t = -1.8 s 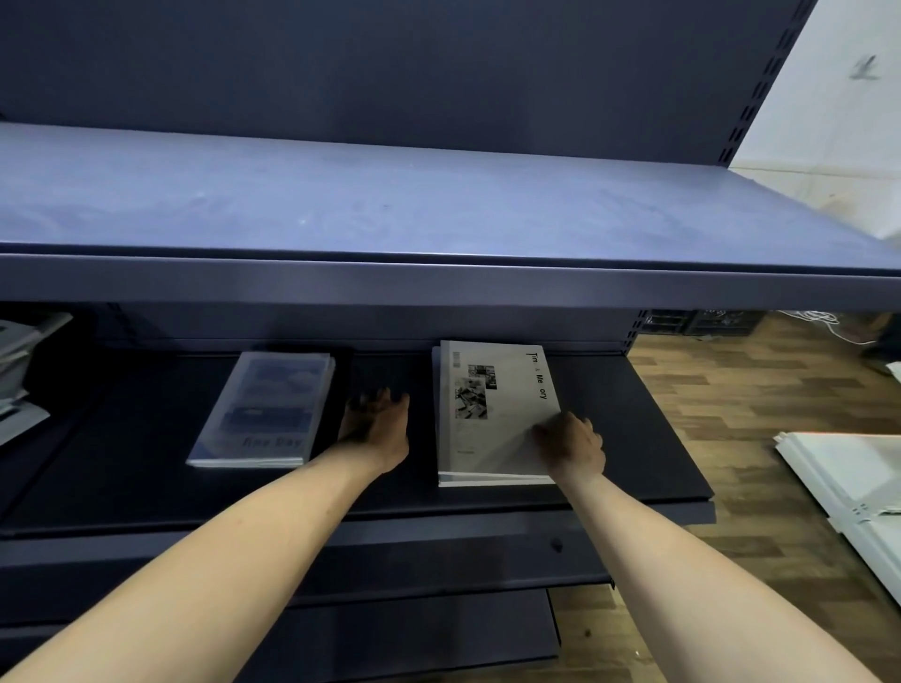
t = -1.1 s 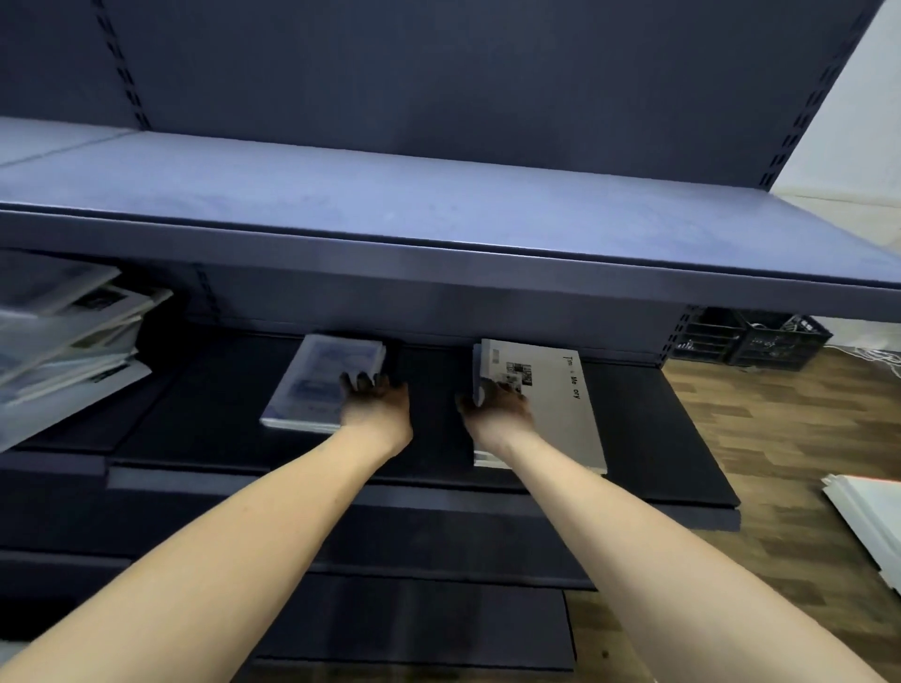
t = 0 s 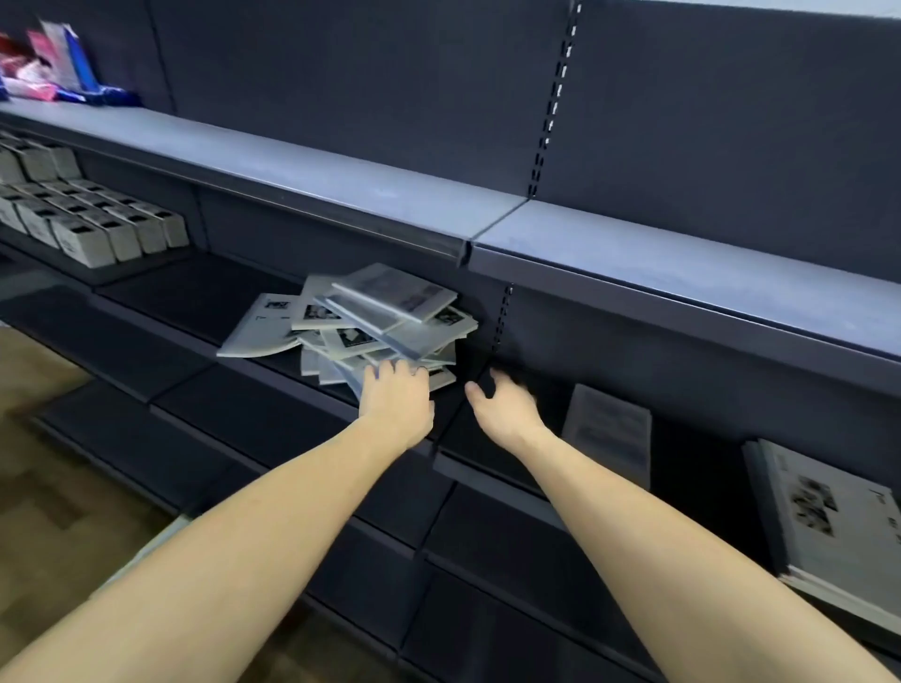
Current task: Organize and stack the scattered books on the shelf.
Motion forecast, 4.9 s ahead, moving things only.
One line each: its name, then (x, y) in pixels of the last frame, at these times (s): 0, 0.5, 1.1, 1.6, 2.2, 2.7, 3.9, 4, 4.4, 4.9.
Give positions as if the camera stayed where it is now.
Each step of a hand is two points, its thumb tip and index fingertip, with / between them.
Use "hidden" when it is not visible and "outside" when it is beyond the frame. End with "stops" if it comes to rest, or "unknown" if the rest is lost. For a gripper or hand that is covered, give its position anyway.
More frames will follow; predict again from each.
small notebooks with purple landscape cover: (396, 293) (396, 293) (396, 293) (397, 297) (387, 293) (399, 310) (409, 289) (411, 292) (452, 318) (514, 362)
left hand: (429, 398)/(415, 372) (358, 374)/(358, 356) (361, 311)/(351, 294) (366, 310)/(343, 296) (355, 312)/(343, 310) (367, 310)/(360, 322) (359, 279)/(371, 277) (364, 286)/(374, 285) (403, 324)/(418, 312) (472, 364)/(484, 353)
right hand: (470, 383)/(491, 370) (406, 350)/(426, 340) (395, 304)/(421, 285) (399, 307)/(412, 306) (338, 288)/(367, 307) (394, 312)/(421, 334) (413, 283)/(420, 308) (415, 294)/(419, 310) (460, 349)/(456, 347) (532, 407)/(542, 410)

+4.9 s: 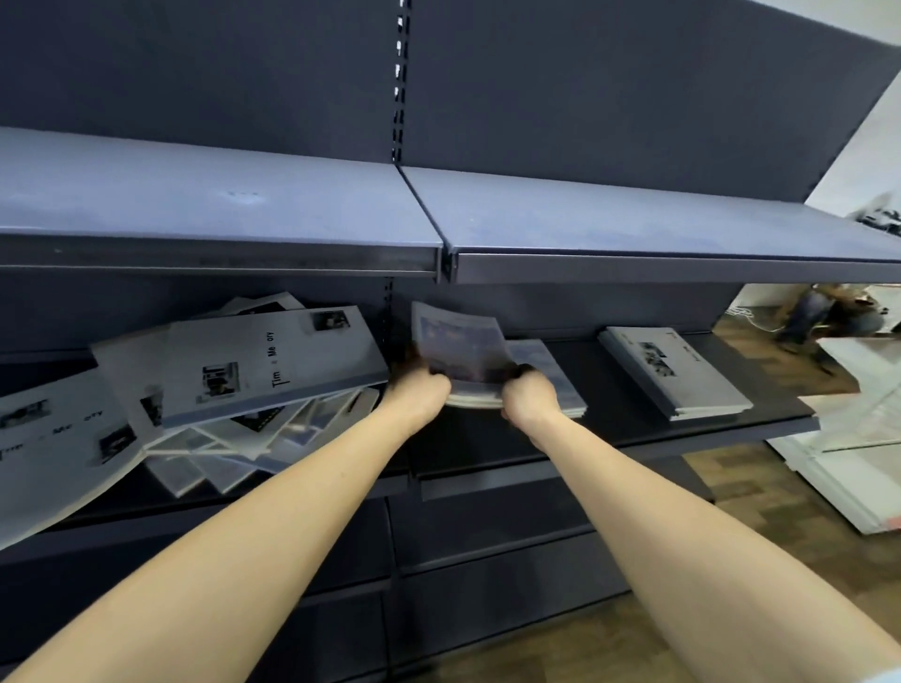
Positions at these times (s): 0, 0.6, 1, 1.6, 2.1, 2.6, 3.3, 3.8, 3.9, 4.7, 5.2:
small notebooks with purple landscape cover: (462, 352) (549, 368) (551, 373) (544, 367) (538, 369) stops
Time & Memory notebook with blue spine: (273, 365) (273, 365) (273, 365) (273, 365) (273, 365) (273, 365) (273, 365) (273, 365) (273, 357) (277, 392) (297, 388)
Time & Memory notebook with grey spine: (138, 379) (138, 379) (138, 379) (138, 379) (138, 379) (138, 379) (138, 379) (138, 379) (138, 379) (138, 379) (171, 387)
left hand: (441, 376)/(438, 358) (540, 389)/(532, 377) (543, 396)/(524, 371) (534, 386)/(520, 366) (526, 396)/(509, 366) (530, 394)/(510, 366) (443, 437)/(425, 405) (301, 429)/(290, 387) (283, 422)/(268, 381) (217, 419)/(225, 376) (147, 354)/(151, 326)
right hand: (515, 391)/(515, 388) (596, 395)/(589, 390) (600, 397)/(589, 392) (586, 377)/(577, 381) (578, 382)/(571, 387) (574, 372)/(561, 384) (509, 388)/(520, 366) (365, 370)/(374, 351) (365, 370)/(371, 358) (324, 380)/(335, 385) (358, 372)/(356, 359)

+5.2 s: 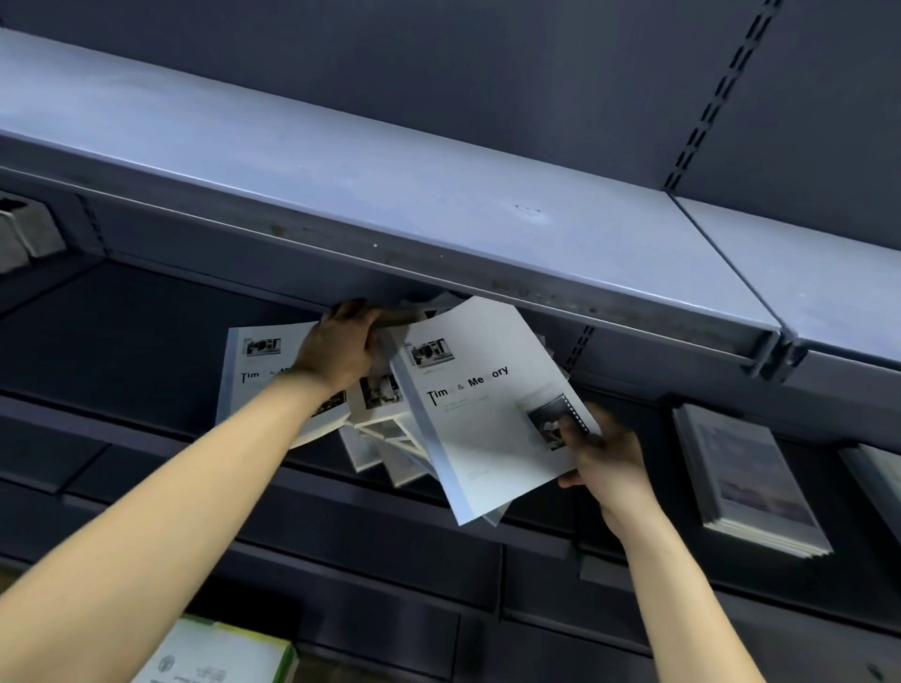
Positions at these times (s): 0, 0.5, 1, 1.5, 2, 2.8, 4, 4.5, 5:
Time & Memory notebook with blue spine: (481, 404) (517, 395) (501, 401) (473, 428) (471, 447) (630, 500) outside outside outside
Time & Memory notebook with grey spine: (380, 369) (404, 394) (426, 427) (475, 437) hidden hidden hidden hidden hidden
left hand: (371, 334)/(379, 307) (377, 342)/(345, 335) (404, 425)/(385, 386) (447, 471)/(405, 404) (423, 482)/(408, 437) (573, 511)/(563, 460) outside outside outside
right hand: (562, 418)/(561, 402) (587, 433)/(595, 422) (576, 444)/(574, 424) (558, 477)/(547, 463) (554, 493)/(549, 484) (729, 600)/(707, 567) outside outside outside

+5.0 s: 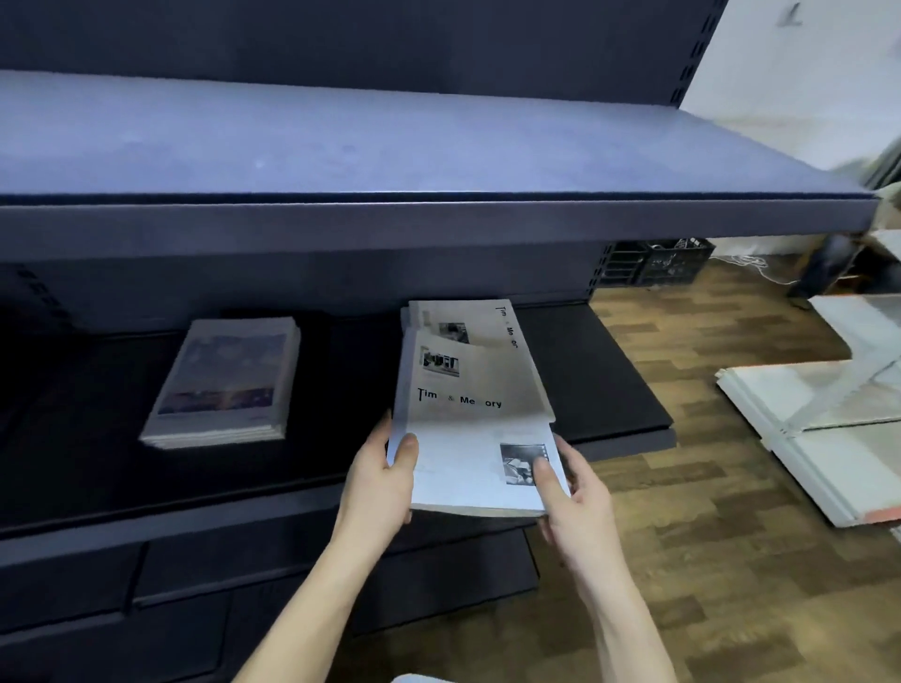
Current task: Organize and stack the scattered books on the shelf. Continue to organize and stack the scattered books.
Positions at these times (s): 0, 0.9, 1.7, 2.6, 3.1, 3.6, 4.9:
Time & Memory notebook with blue spine: (473, 420) (480, 366) (472, 361) stops
left hand: (408, 433)/(392, 406) (458, 432)/(424, 384) (449, 423)/(425, 377) (387, 508)/(346, 470) (166, 670)/(107, 633) outside outside
right hand: (537, 459)/(542, 434) (529, 428)/(542, 383) (511, 426)/(542, 366) (451, 463)/(430, 426) (270, 573)/(259, 518) outside/(11, 644) outside

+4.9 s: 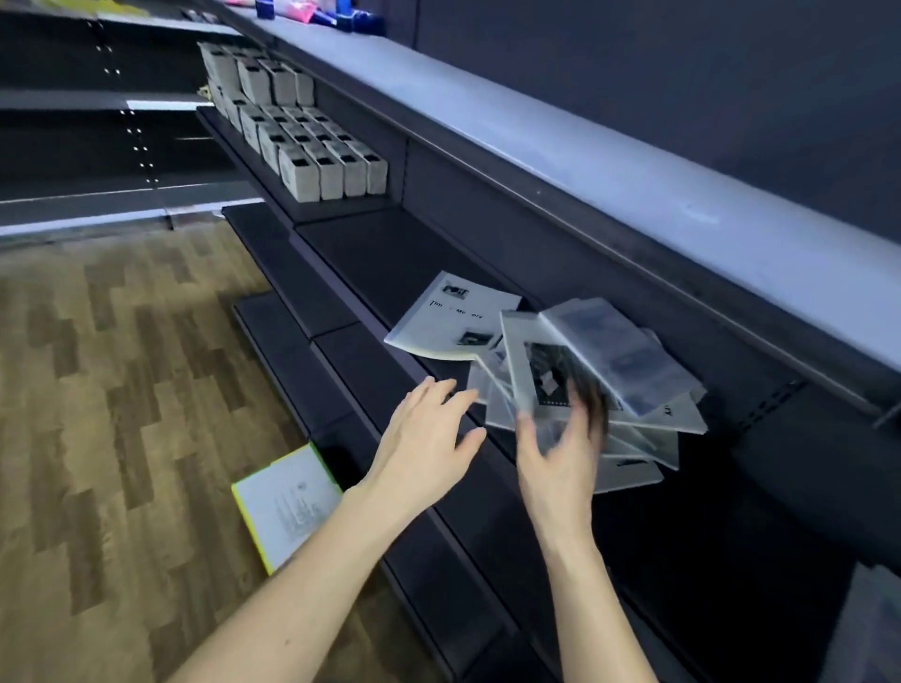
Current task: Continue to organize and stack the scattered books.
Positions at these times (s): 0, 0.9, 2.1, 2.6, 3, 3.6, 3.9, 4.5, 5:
small blue Fine Day notebook: (619, 355) (600, 373) (634, 442) (689, 560) outside outside outside outside outside
left hand: (482, 422)/(478, 378) (537, 391)/(556, 348) (522, 380)/(548, 354) (563, 433)/(590, 414) (642, 566)/(687, 524) outside outside outside/(845, 630) outside/(841, 635)
right hand: (524, 408)/(569, 377) (597, 392)/(648, 401) (638, 480)/(641, 470) (686, 625)/(698, 598) outside outside outside outside outside

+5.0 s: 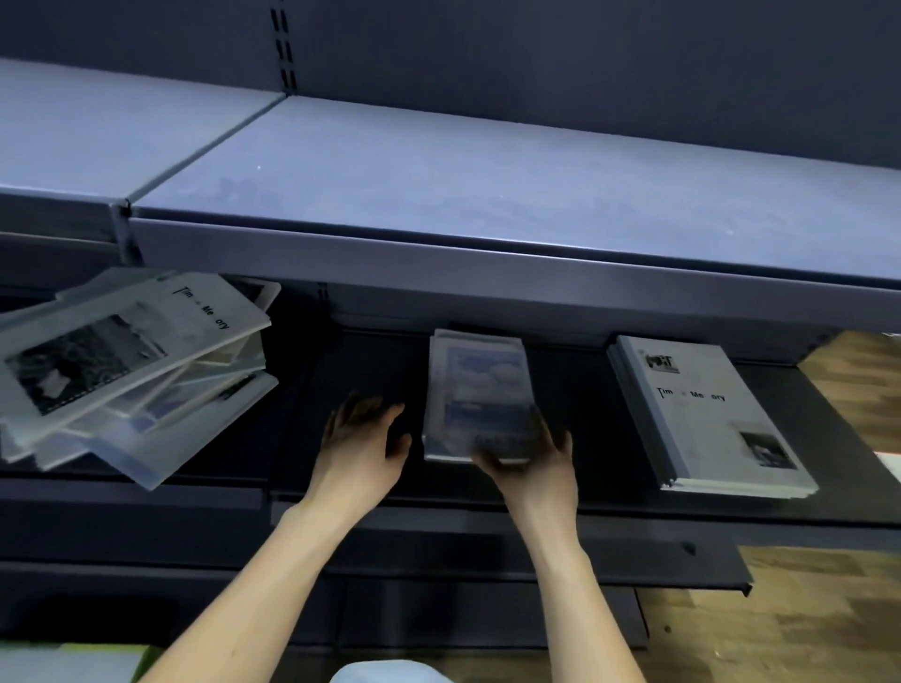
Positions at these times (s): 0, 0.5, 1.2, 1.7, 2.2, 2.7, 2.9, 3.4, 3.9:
Time & Memory notebook with sea photo: (106, 353) (106, 353) (106, 353) (106, 353) (106, 353) (121, 345) (135, 352) (193, 356) (203, 362)
left hand: (408, 430)/(400, 397) (411, 429)/(403, 399) (315, 482)/(295, 440) (171, 505)/(142, 460) outside outside outside (5, 414)/(10, 383) outside
right hand: (472, 449)/(533, 404) (473, 431)/(514, 401) (377, 454)/(397, 408) (243, 489)/(261, 439) (39, 471)/(81, 409) (8, 412)/(36, 399) (32, 409)/(66, 421) (171, 404)/(179, 392) (182, 415)/(192, 377)

